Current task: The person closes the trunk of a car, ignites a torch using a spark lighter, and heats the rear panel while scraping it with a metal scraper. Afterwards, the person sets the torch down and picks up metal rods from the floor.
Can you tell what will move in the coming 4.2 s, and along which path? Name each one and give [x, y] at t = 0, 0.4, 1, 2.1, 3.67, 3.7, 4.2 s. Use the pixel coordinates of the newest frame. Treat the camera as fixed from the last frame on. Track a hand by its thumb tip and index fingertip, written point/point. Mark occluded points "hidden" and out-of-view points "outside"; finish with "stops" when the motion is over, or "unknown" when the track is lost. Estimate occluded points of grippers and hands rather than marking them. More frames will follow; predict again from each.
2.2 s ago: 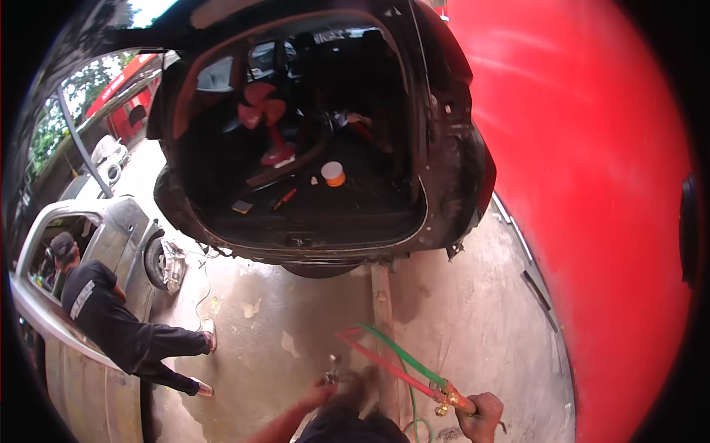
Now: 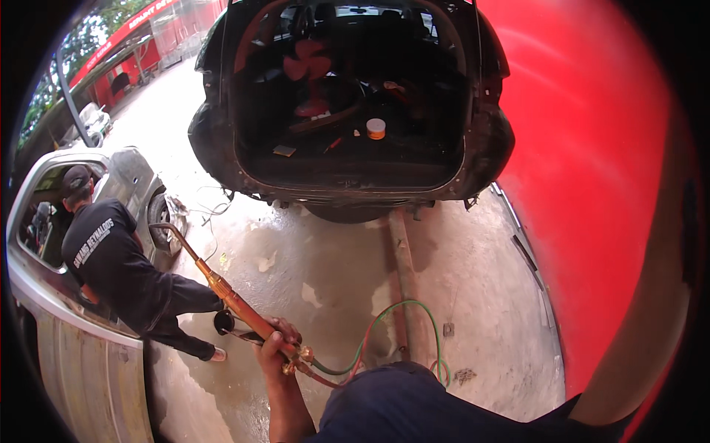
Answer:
black car tailgate: hidden [322, 4] [357, 99] [339, 142] [354, 138] stops
brass gas torch with hoses: [231, 299] [210, 292] [135, 166] [295, 229] [279, 253] [278, 252] [287, 252]
wire spark lighter: [235, 329] [220, 322] [105, 214] [301, 250] [283, 269] [283, 269] [293, 270]
left hand: [278, 334]/[275, 320] [267, 324]/[261, 306] [197, 178]/[175, 156] [320, 237]/[313, 239] [296, 262]/[295, 268] [295, 262]/[294, 268] [304, 264]/[303, 271]

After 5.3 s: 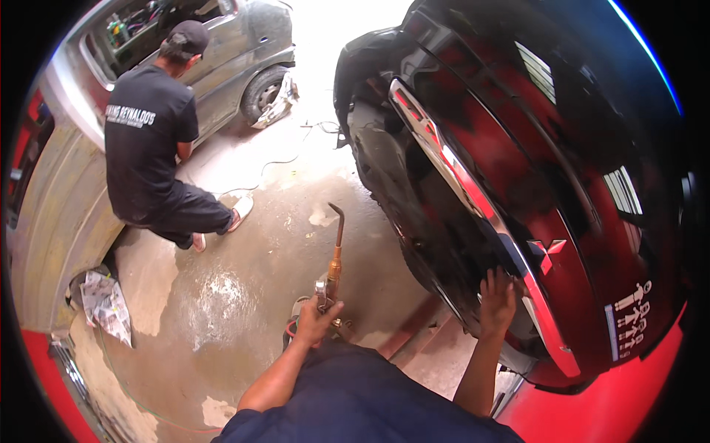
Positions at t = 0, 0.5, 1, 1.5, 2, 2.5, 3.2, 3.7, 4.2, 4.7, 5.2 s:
black car tailgate: [510, 205] [526, 203] [523, 210] [527, 204] [513, 197] [521, 201] [513, 201] [515, 210] stops
brass gas torch with hoses: [334, 272] [326, 222] [317, 210] [294, 217] [299, 219] [308, 219] [340, 211] [370, 242] [417, 259] [404, 343] [381, 406]
wire spark lighter: [321, 295] [306, 242] [298, 224] [276, 233] [282, 235] [290, 236] [314, 233] [339, 257] [386, 274] [375, 332] [352, 400]
left hand: [341, 305]/[334, 304] [320, 258]/[316, 253] [313, 241]/[310, 240] [292, 249]/[289, 248] [298, 250]/[295, 246] [305, 252]/[302, 251] [324, 250]/[318, 251] [346, 275]/[342, 269] [394, 297]/[400, 301] [386, 350]/[384, 361] [366, 413]/[364, 420]
right hand: [516, 286]/[506, 272] [533, 273]/[520, 261] [537, 285]/[523, 257] [540, 284]/[531, 270] [540, 285]/[523, 278] [542, 291]/[533, 262] [464, 302]/[450, 288] [391, 270]/[396, 258] [363, 340]/[379, 314] [384, 422]/[377, 396] outside/[349, 431]

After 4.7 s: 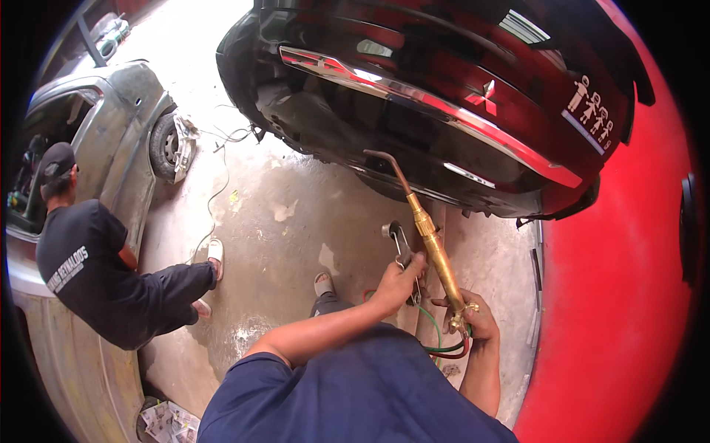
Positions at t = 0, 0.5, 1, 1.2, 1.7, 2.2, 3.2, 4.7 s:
brass gas torch with hoses: [429, 238] [453, 305] [503, 310] [472, 314] [446, 325] [459, 319] [447, 316] [449, 319]
wire spark lighter: [399, 248] [427, 320] [447, 339] [447, 345] [412, 354] [404, 278] [404, 252] [405, 303]
left hand: [421, 255]/[425, 267] [446, 322]/[449, 330] [462, 350]/[455, 353] [454, 369]/[456, 370] [411, 374]/[412, 371] [411, 302]/[412, 283] [398, 259]/[411, 261] [403, 301]/[407, 306]
right hand: [468, 311]/[443, 299] [470, 366]/[446, 349] [494, 382]/[461, 381] [480, 384]/[447, 381] [454, 394]/[435, 370] [459, 393]/[444, 363] [446, 381]/[439, 356] [460, 375]/[449, 342]

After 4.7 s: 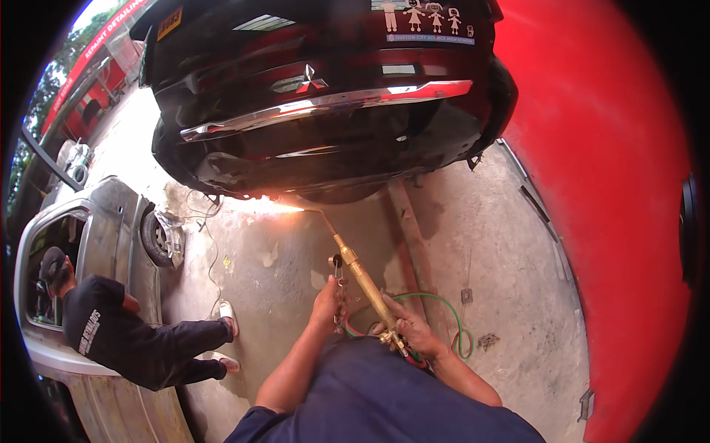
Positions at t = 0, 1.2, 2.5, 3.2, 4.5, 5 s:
brass gas torch with hoses: [359, 272] [392, 273] [472, 323] [436, 338] [420, 281] [361, 282]
wire spark lighter: [338, 279] [348, 283] [417, 273] [422, 269] hidden hidden
flat metal scraper: hidden hidden [437, 333] [408, 337] [409, 341] [353, 324]
left hand: [331, 276]/[346, 282] [343, 282]/[355, 288] [410, 280]/[407, 283] [419, 272]/[417, 276] [417, 323]/[419, 336] [380, 313]/[388, 316]
right hand: [396, 327]/[383, 299] [412, 333]/[411, 298] [447, 337]/[448, 347] [423, 338]/[418, 356] [425, 329]/[429, 307] [378, 337]/[382, 306]

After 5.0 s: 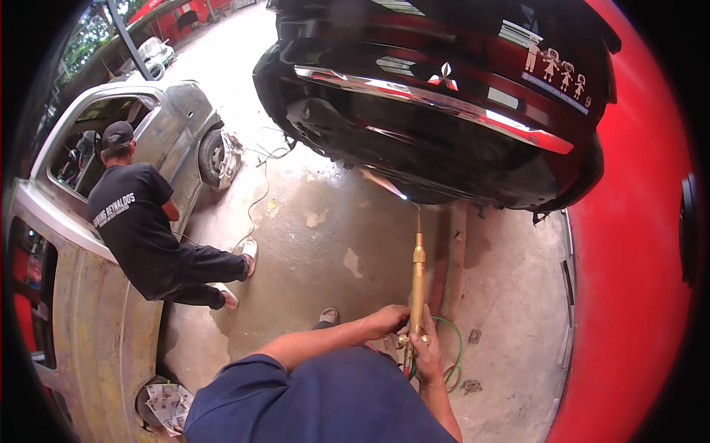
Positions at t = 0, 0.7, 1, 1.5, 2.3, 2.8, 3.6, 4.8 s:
brass gas torch with hoses: [418, 277] [377, 242] [346, 214] [334, 202] [353, 193] [344, 204] [365, 202] [358, 169]
flat metal scraper: [382, 313] [331, 263] [298, 235] [297, 225] [320, 237] [312, 241] [312, 225] [312, 225]
left hand: [415, 312]/[419, 319] [330, 261]/[335, 273] [299, 231]/[303, 241] [296, 225]/[300, 234] [320, 237]/[323, 247] [312, 241]/[310, 247] [313, 227]/[315, 232] [313, 227]/[315, 231]
right hand: [412, 334]/[424, 306] [360, 296]/[385, 271] [318, 270]/[336, 250] [320, 256]/[328, 238] [348, 240]/[350, 222] [350, 240]/[347, 223] [363, 245]/[362, 230] [349, 211]/[353, 196]

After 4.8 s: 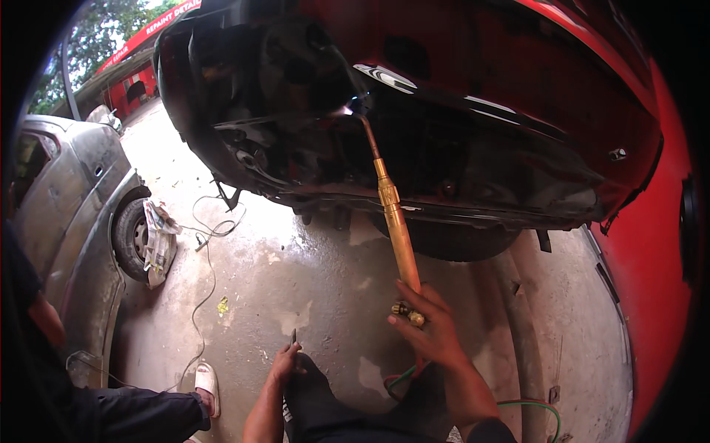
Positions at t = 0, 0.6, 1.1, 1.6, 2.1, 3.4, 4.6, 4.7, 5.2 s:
brass gas torch with hoses: [394, 216] [396, 211] [401, 208] [390, 208] [395, 206] [385, 204] [401, 222] [401, 224] [425, 240]
flat metal scraper: [294, 339] [300, 337] [302, 337] [301, 337] [300, 338] [302, 337] [311, 161] [313, 146] [325, 116]
left hand: [297, 343]/[302, 348] [296, 341]/[307, 345] [298, 340]/[309, 344] [299, 341]/[309, 345] [298, 342]/[308, 346] [297, 344]/[309, 345] [304, 203]/[299, 187] [305, 180]/[299, 164] [314, 134]/[308, 120]
right hand: [392, 320]/[397, 284] [392, 315]/[398, 279] [396, 314]/[401, 278] [387, 311]/[390, 276] [390, 310]/[395, 274] [387, 311]/[390, 275] [404, 324]/[403, 292] [404, 327]/[403, 295] [414, 345]/[419, 314]

